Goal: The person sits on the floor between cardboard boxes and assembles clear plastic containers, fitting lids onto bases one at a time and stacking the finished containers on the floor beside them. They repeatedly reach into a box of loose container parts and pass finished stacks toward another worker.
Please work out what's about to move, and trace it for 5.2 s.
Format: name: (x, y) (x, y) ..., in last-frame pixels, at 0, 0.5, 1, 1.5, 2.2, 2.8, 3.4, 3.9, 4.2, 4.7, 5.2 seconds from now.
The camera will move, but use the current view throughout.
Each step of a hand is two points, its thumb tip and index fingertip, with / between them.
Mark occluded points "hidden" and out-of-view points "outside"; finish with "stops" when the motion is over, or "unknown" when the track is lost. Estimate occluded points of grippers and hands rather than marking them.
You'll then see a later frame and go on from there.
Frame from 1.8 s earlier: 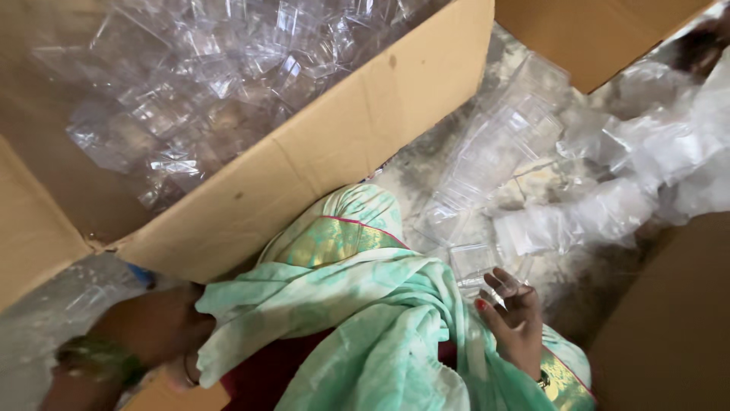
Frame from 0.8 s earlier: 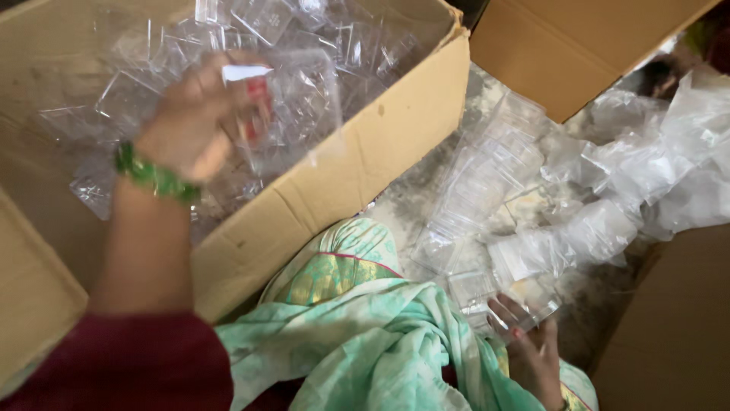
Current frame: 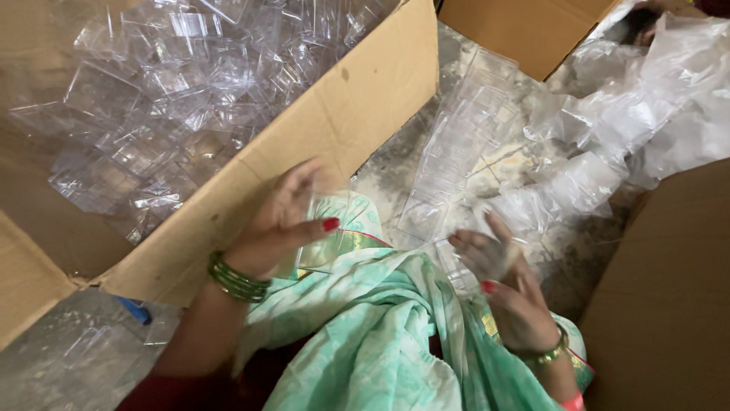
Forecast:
clear plastic container base: (310, 228) (405, 230) (411, 236) (422, 264) (424, 266) (423, 268) (421, 267) (416, 259) (418, 266) (428, 220) (423, 208)
clear plastic container lid: (485, 251) (433, 235) (433, 240) (448, 269) (449, 269) (446, 273) (442, 271) (423, 254) (420, 255) (431, 213) (423, 203)
left hand: (336, 234)/(322, 162) (402, 277)/(402, 179) (405, 287)/(402, 183) (411, 323)/(425, 218) (409, 330)/(426, 224) (410, 331)/(425, 224) (408, 325)/(411, 221) (395, 268)/(399, 243) (405, 257)/(403, 239) (222, 128)/(172, 110) (251, 173)/(241, 175)
right hand: (484, 290)/(486, 214) (419, 296)/(445, 206) (420, 306)/(446, 214) (423, 334)/(455, 222) (424, 341)/(452, 228) (419, 332)/(449, 230) (416, 326)/(445, 227) (426, 277)/(434, 238) (448, 254)/(441, 250) (463, 209)/(471, 218) (471, 244)/(491, 236)

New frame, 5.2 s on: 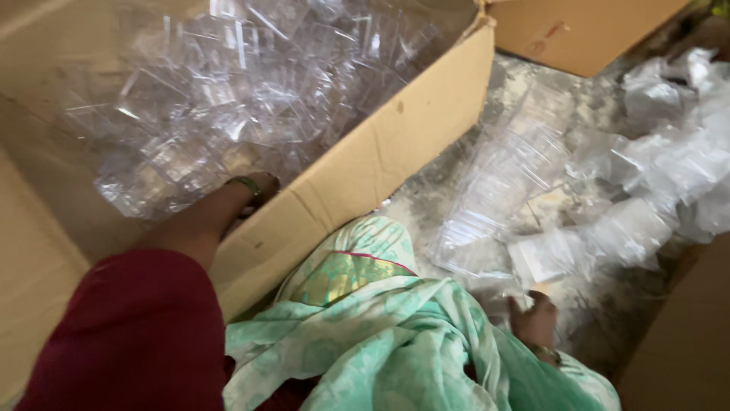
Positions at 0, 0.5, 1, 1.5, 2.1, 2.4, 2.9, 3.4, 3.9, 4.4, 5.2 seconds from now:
clear plastic container base: hidden hidden hidden hidden (255, 179) (399, 315) (396, 314) (415, 324) (426, 325) (420, 331) (405, 344)
clear plastic container lid: (502, 303) (500, 313) (554, 378) (544, 377) (589, 382) (515, 322) (451, 322) (462, 335) (458, 330) (453, 337) (435, 348)
left hand: (289, 198)/(278, 197) (271, 213)/(267, 221) (272, 208)/(266, 205) (282, 204)/(278, 199) (258, 170)/(254, 172) (407, 364)/(384, 339) (397, 355)/(389, 269) (420, 367)/(422, 274) (432, 368)/(444, 276) (438, 378)/(438, 286) (420, 384)/(416, 300)
right hand: (507, 291)/(528, 283) (485, 318)/(512, 300) (598, 344)/(581, 339) (529, 396)/(553, 364) (582, 407)/(612, 356) (561, 371)/(503, 273) (471, 336)/(440, 275) (448, 385)/(475, 286) (449, 383)/(470, 287) (441, 386)/(460, 295) (430, 393)/(436, 306)

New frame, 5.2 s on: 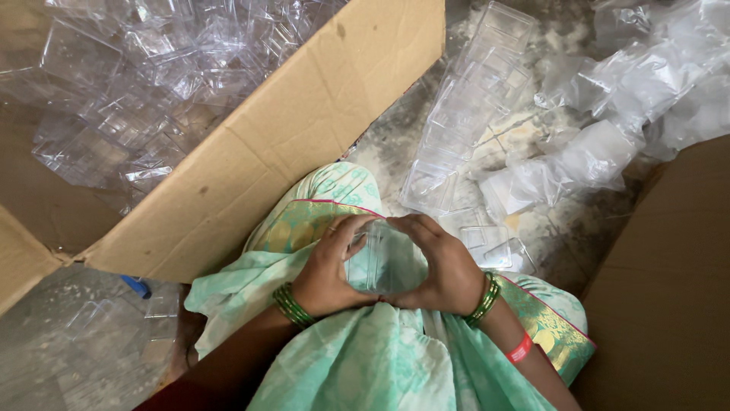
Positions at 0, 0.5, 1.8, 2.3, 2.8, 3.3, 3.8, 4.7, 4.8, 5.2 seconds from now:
clear plastic container base: (365, 258) (365, 265) (390, 244) (408, 218) (405, 241) (402, 247) (396, 244) (409, 249) (416, 247) (410, 246)
clear plastic container lid: (395, 259) (394, 266) (407, 239) (434, 226) (427, 241) (420, 245) (412, 245) (423, 246) (426, 237) (417, 237)
left hand: (384, 296)/(373, 216) (385, 301)/(370, 224) (389, 254)/(379, 189) (409, 250)/(383, 185) (390, 227)/(393, 186) (377, 235)/(392, 199) (371, 238)/(386, 203) (403, 249)/(406, 228) (393, 241)/(401, 219) (391, 244)/(400, 221)
right hand: (392, 299)/(391, 217) (391, 306)/(390, 225) (423, 251)/(412, 206) (394, 271)/(454, 186) (394, 279)/(429, 192) (391, 297)/(425, 199) (383, 291)/(415, 202) (410, 280)/(440, 202) (441, 245)/(450, 196) (446, 238)/(429, 229)

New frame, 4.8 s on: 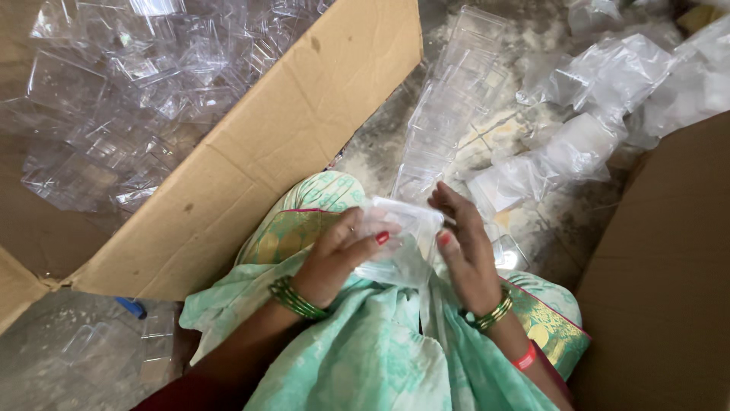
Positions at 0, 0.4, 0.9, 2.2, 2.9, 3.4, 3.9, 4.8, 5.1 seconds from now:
clear plastic container base: (394, 244) (392, 245) (450, 221) (419, 178) stops
clear plastic container lid: (404, 234) (399, 236) (454, 214) (421, 172) stops
clear plastic container base: hidden hidden hidden (128, 74) (287, 219) (389, 198) (398, 217) (396, 213) (413, 222)
clear plastic container lid: hidden hidden hidden (472, 232) (472, 231) (460, 205) (425, 221) (418, 210) (429, 217)
left hand: (378, 242)/(386, 220) (378, 246)/(387, 222) (194, 100)/(186, 80) (131, 85)/(86, 53) (327, 256)/(285, 189) (380, 223)/(387, 173) (396, 229)/(396, 188) (407, 233)/(392, 188) (398, 229)/(394, 195)
right hand: (425, 243)/(431, 194) (434, 237)/(417, 229) (493, 204)/(484, 201) (468, 235)/(491, 224) (464, 238)/(508, 211) (446, 255)/(456, 173) (413, 272)/(440, 179) (399, 260)/(437, 176) (427, 235)/(447, 186)

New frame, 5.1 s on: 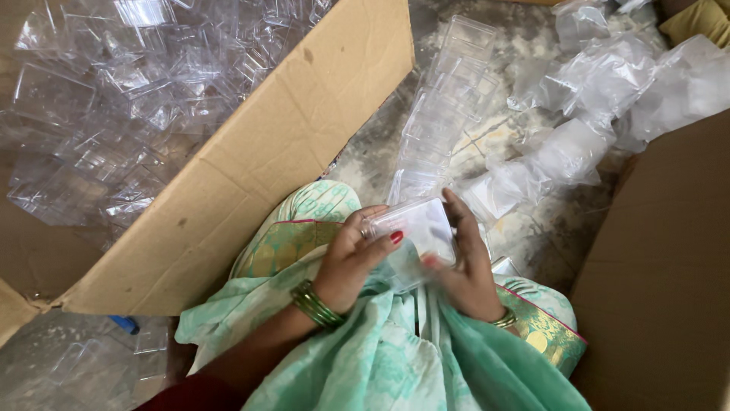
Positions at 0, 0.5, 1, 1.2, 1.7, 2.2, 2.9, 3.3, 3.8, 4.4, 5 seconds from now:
clear plastic container base: (408, 240) (465, 233) (428, 195) (425, 186) stops
clear plastic container lid: (424, 234) (474, 224) (431, 188) (426, 179) stops
clear plastic container base: hidden hidden hidden hidden hidden (161, 165) (432, 272) (382, 213) (403, 257) (411, 262) (410, 263)
clear plastic container lid: hidden hidden hidden hidden hidden (491, 251) (465, 272) (495, 275) (439, 261) stops
left hand: (393, 244)/(388, 209) (369, 225)/(363, 193) (194, 169)/(191, 158) (88, 80)/(62, 66) (195, 185)/(160, 164) (177, 187)/(127, 140) (393, 337)/(390, 212) (335, 237)/(362, 188) (417, 312)/(411, 216) (419, 338)/(409, 208) (429, 336)/(414, 211)
right hand: (422, 250)/(442, 200) (496, 226)/(468, 227) (468, 174)/(454, 188) (494, 194)/(482, 207) (446, 251)/(487, 225) (474, 247)/(510, 223) (455, 321)/(498, 209) (465, 302)/(501, 213) (429, 306)/(449, 206) (433, 319)/(448, 206) (434, 315)/(447, 211)

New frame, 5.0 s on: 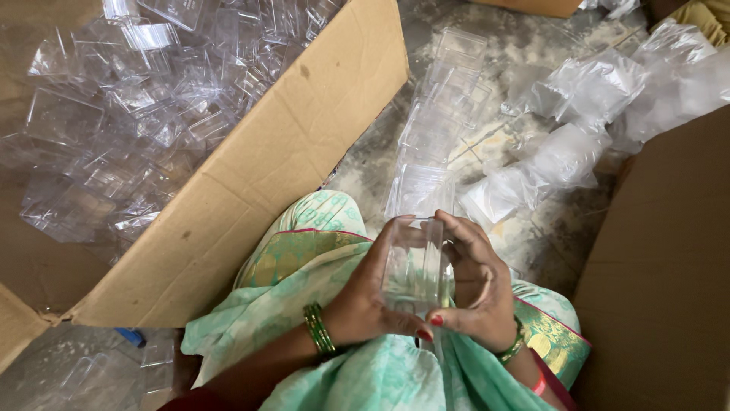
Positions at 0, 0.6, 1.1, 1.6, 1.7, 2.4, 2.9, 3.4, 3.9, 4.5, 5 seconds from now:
clear plastic container base: (407, 268) (413, 245) (413, 236) (443, 271) (443, 274) (412, 254) (416, 273) (418, 270) (421, 277) (423, 282) (420, 285)
clear plastic container lid: (433, 268) (439, 245) (435, 241) (467, 262) (459, 276) (436, 254) (443, 274) (446, 273) (449, 280) (449, 285) (445, 288)
left hand: (429, 341)/(411, 217) (435, 295)/(405, 219) (399, 257)/(393, 214) (437, 356)/(447, 259) (432, 339)/(423, 226) (421, 285)/(389, 210) (421, 294)/(400, 209) (434, 309)/(401, 210) (432, 334)/(401, 216) (436, 345)/(401, 221) (434, 344)/(397, 224)
right hand: (432, 319)/(443, 215) (422, 277)/(456, 204) (405, 300)/(455, 207) (482, 245)/(435, 223) (460, 259)/(444, 219) (414, 311)/(442, 221) (422, 325)/(447, 221) (417, 332)/(453, 220) (423, 342)/(454, 226) (424, 346)/(458, 230) (421, 348)/(452, 232)

